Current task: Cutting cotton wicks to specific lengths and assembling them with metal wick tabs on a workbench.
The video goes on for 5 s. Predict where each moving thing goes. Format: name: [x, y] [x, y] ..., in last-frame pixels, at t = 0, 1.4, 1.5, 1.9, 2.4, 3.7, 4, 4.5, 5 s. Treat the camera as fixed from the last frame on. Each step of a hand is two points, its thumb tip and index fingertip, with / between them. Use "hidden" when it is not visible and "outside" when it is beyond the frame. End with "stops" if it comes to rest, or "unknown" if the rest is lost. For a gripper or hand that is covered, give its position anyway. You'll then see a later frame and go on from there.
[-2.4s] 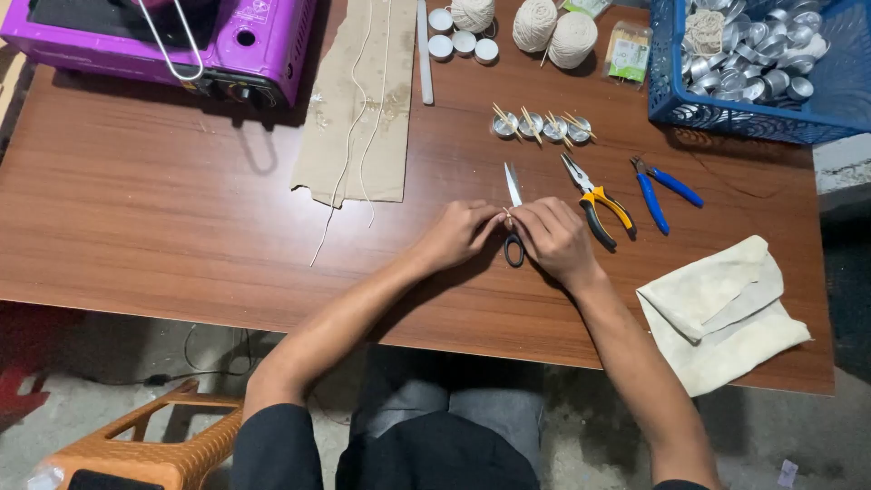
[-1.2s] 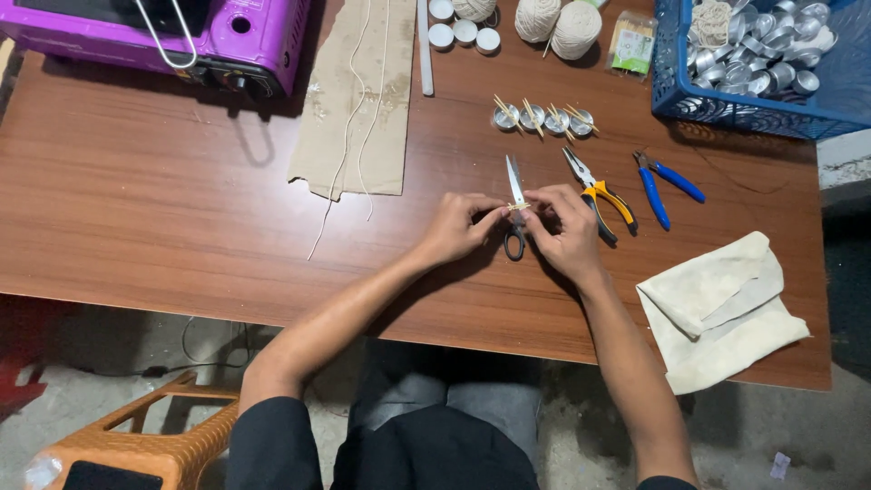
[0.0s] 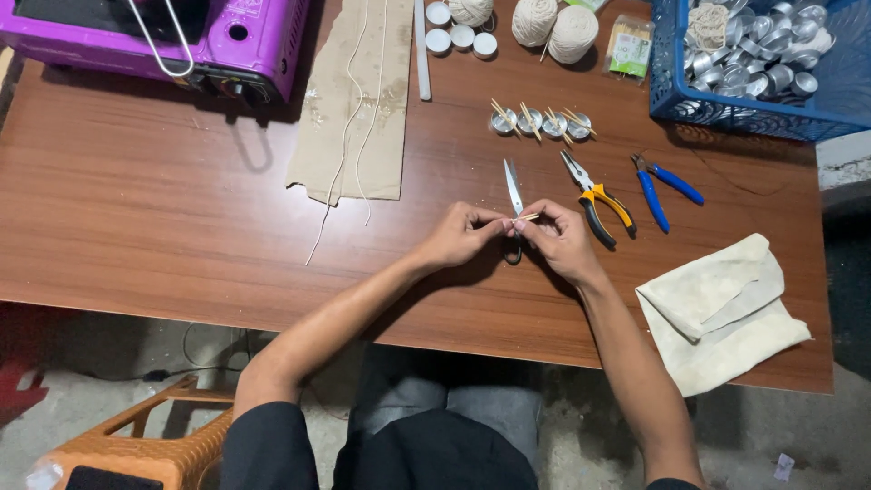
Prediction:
yellow and black needle-nose pliers: [593, 193] [547, 264] [542, 267] [530, 253] stops
toothpick wick holder with short wick: [521, 218] [510, 199] [511, 197] [512, 194] [512, 199] stops
left hand: [515, 227]/[529, 228] [500, 206]/[506, 203] [499, 206]/[507, 202] [498, 206]/[507, 203] [498, 207]/[508, 206] stops
right hand: [508, 221]/[509, 215] [558, 271]/[553, 301] [548, 274]/[547, 307] [535, 268]/[519, 284] [534, 267]/[518, 287] [519, 285]/[513, 271] [520, 289]/[509, 276] [529, 295]/[513, 267] [530, 291]/[516, 268]

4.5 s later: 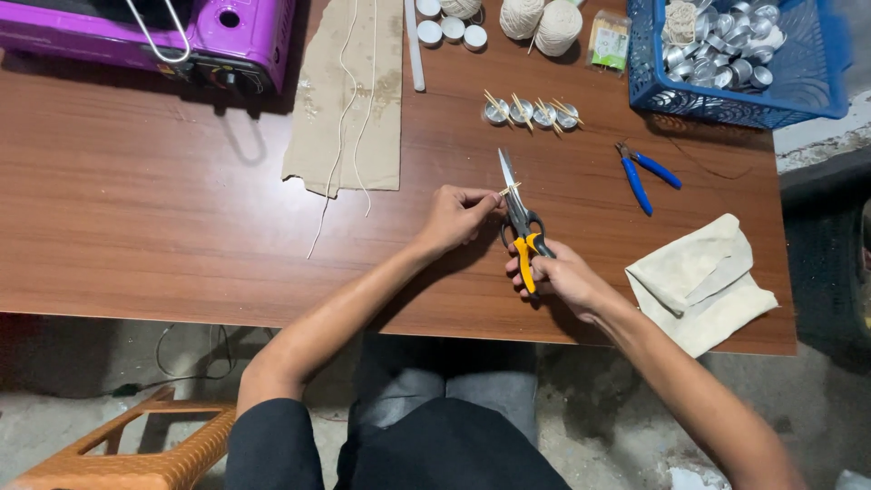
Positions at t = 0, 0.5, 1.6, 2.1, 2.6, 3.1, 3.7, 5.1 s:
yellow and black needle-nose pliers: [525, 242] [527, 242] [588, 201] [557, 208] [551, 212] [551, 213] [550, 215] [598, 187]
toothpick wick holder with short wick: [509, 189] [510, 192] [496, 197] [501, 198] [507, 204] stops
left hand: [498, 198]/[509, 201] [498, 200]/[508, 198] [487, 198]/[495, 204] [486, 201]/[496, 204] [488, 208]/[496, 215] [488, 208]/[494, 215] [489, 212]/[496, 214] [495, 210]/[503, 206]
right hand: [533, 277]/[513, 252] [532, 274]/[515, 253] [574, 208]/[569, 195] [565, 212]/[557, 184] [557, 214]/[550, 190] [553, 211]/[548, 192] [553, 216]/[551, 193] [597, 199]/[605, 172]

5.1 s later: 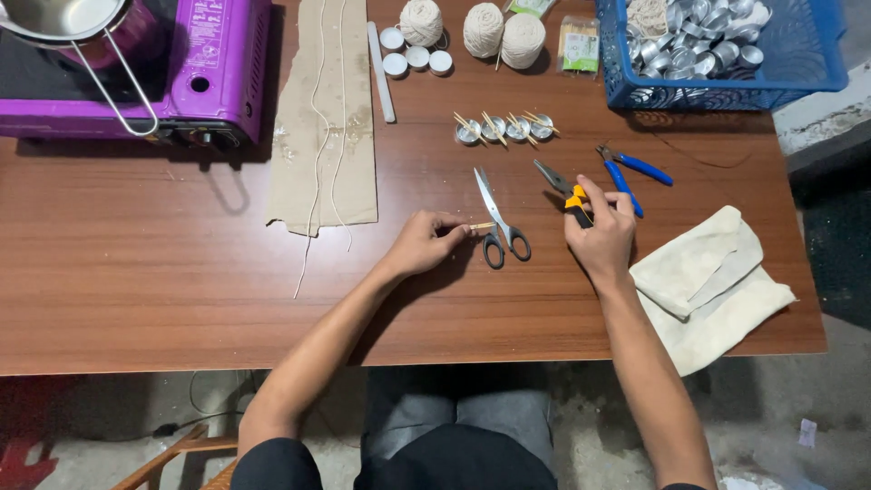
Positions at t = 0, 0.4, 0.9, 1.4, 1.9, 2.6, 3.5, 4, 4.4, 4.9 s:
right hand: [579, 208]/[581, 181] [567, 205]/[566, 182] [508, 219]/[502, 202] [477, 223]/[476, 219] [482, 222]/[475, 218] [492, 220]/[488, 206] [481, 230]/[479, 224] [483, 226]/[482, 221] [496, 220]/[493, 208] [552, 212]/[577, 209]

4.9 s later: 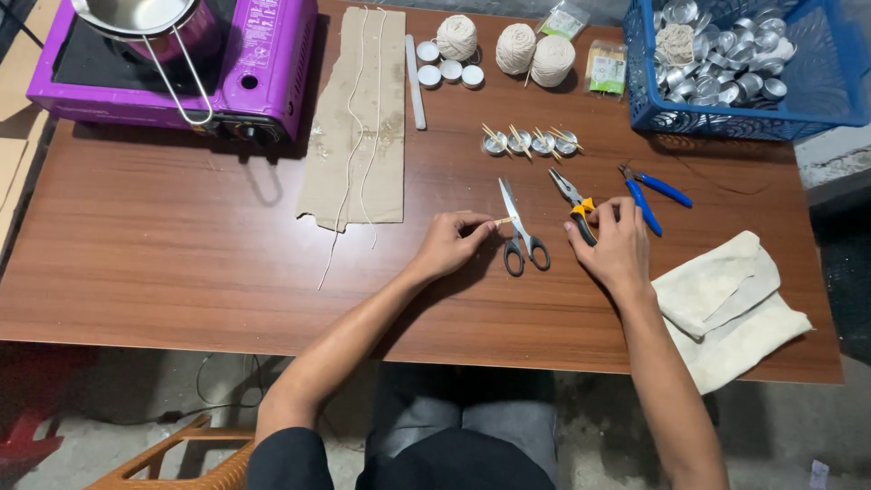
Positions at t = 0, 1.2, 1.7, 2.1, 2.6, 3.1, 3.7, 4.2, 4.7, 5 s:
yellow and black needle-nose pliers: [582, 208] [613, 193] [564, 219] [542, 229] [531, 233] stops
left hand: [492, 225]/[499, 222] [486, 225]/[493, 219] [481, 219]/[487, 215] [480, 220]/[484, 218] [476, 220]/[480, 219] [478, 220]/[481, 221] [476, 225]/[476, 229] stops
right hand: [572, 224]/[597, 223] [634, 205]/[616, 237] [549, 234]/[565, 234] [533, 239]/[559, 242] [522, 243]/[551, 247] stops

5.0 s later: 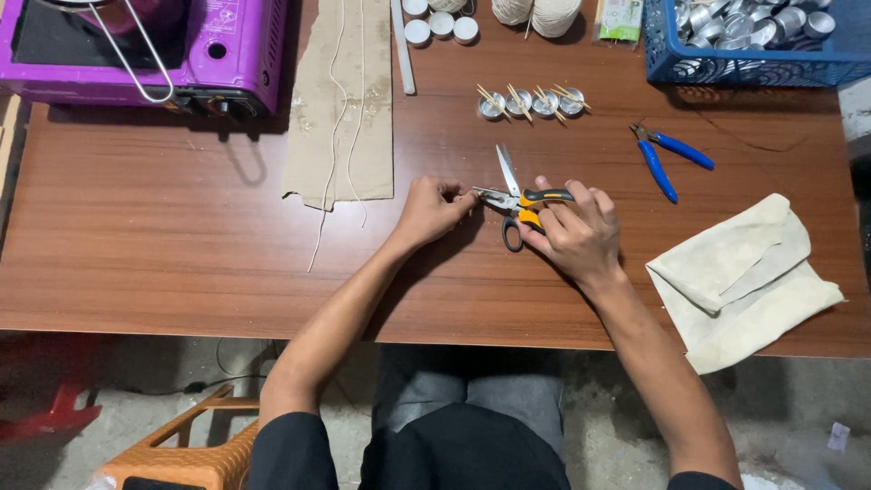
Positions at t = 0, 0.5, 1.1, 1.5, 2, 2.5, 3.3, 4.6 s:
yellow and black needle-nose pliers: [527, 208] [527, 208] [526, 208] [523, 209] [535, 202] [577, 185] [584, 172] [584, 172]
toothpick wick holder with short wick: [482, 191] [482, 189] [483, 191] [482, 191] [484, 188] [489, 188] [506, 200] [503, 201]
left hand: [471, 196]/[469, 204] [472, 199]/[470, 207] [474, 197]/[472, 206] [472, 198]/[466, 208] [472, 193]/[472, 203] [475, 193]/[479, 201] [495, 200]/[500, 205] [495, 218]/[497, 212]
right hand: [519, 217]/[549, 218] [523, 216]/[550, 221] [520, 220]/[546, 221] [518, 222]/[542, 224] [525, 215]/[553, 214] [568, 197]/[598, 213] [535, 198]/[539, 182] [507, 202]/[502, 197]

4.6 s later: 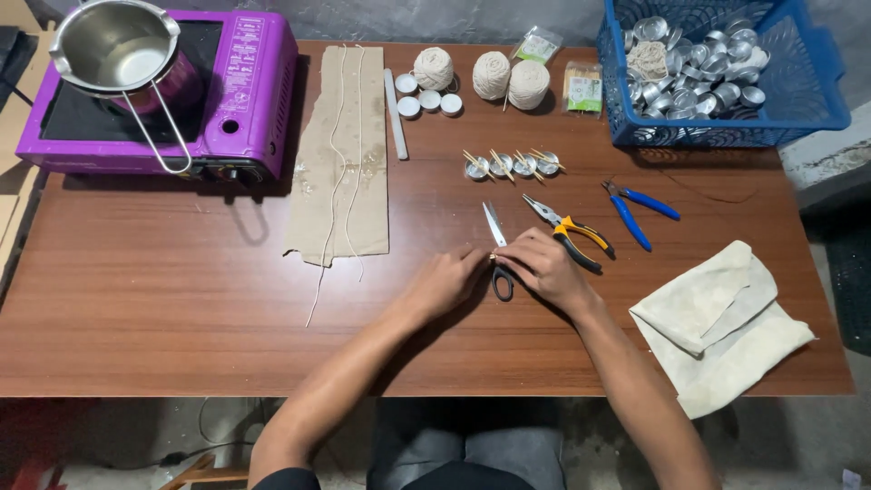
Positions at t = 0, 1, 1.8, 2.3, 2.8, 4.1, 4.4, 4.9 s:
yellow and black needle-nose pliers: [565, 227] [565, 227] [569, 224] [548, 232] [531, 257] [521, 271] stops
toothpick wick holder with short wick: [494, 256] [491, 262] [486, 253] [483, 245] [479, 246] [494, 268] stops
left hand: [487, 271]/[488, 266] [482, 277]/[492, 272] [474, 258]/[486, 255] [472, 253]/[482, 265] [466, 253]/[475, 259] [475, 274]/[491, 273] [476, 279]/[490, 277] [477, 282]/[491, 284]
right hand: [498, 257]/[493, 252] [495, 262]/[491, 260] [565, 235]/[578, 232] [557, 237]/[543, 262] [535, 264]/[535, 289] [522, 284]/[533, 297] stops

